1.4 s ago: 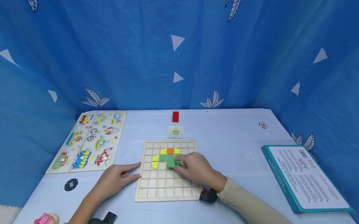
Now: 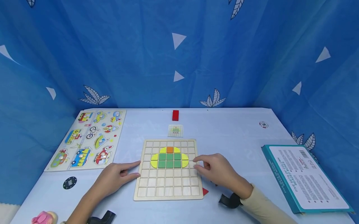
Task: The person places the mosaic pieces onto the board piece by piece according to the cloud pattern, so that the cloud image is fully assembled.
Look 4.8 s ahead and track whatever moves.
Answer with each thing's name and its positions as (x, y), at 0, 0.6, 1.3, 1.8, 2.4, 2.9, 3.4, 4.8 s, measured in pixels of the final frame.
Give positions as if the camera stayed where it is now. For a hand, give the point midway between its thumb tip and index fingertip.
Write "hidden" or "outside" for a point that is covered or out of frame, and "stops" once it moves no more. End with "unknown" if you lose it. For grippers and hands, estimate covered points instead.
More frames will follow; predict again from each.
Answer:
red triangle mosaic tile: hidden (213, 178) (213, 179) (212, 178) (194, 176) (164, 172) (161, 173) (160, 174)
right hand: (193, 167) (213, 182) (209, 181) (210, 181) (192, 180) (162, 177) (158, 176) (179, 166)

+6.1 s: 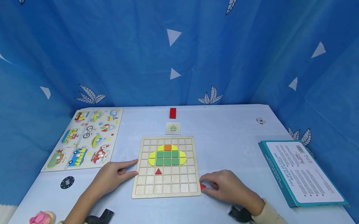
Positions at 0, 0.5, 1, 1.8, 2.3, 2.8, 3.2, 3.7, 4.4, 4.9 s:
red triangle mosaic tile: (203, 187) (202, 184) (202, 177) (200, 175) (174, 173) (167, 172) stops
right hand: (200, 189) (201, 188) (203, 182) (199, 178) (173, 177) (165, 174) (166, 174) (181, 173) (215, 179) (215, 180)

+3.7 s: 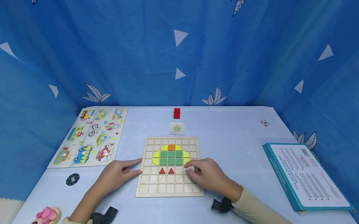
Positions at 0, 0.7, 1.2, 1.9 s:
right hand: (184, 173) (218, 180) (218, 181) (215, 181)

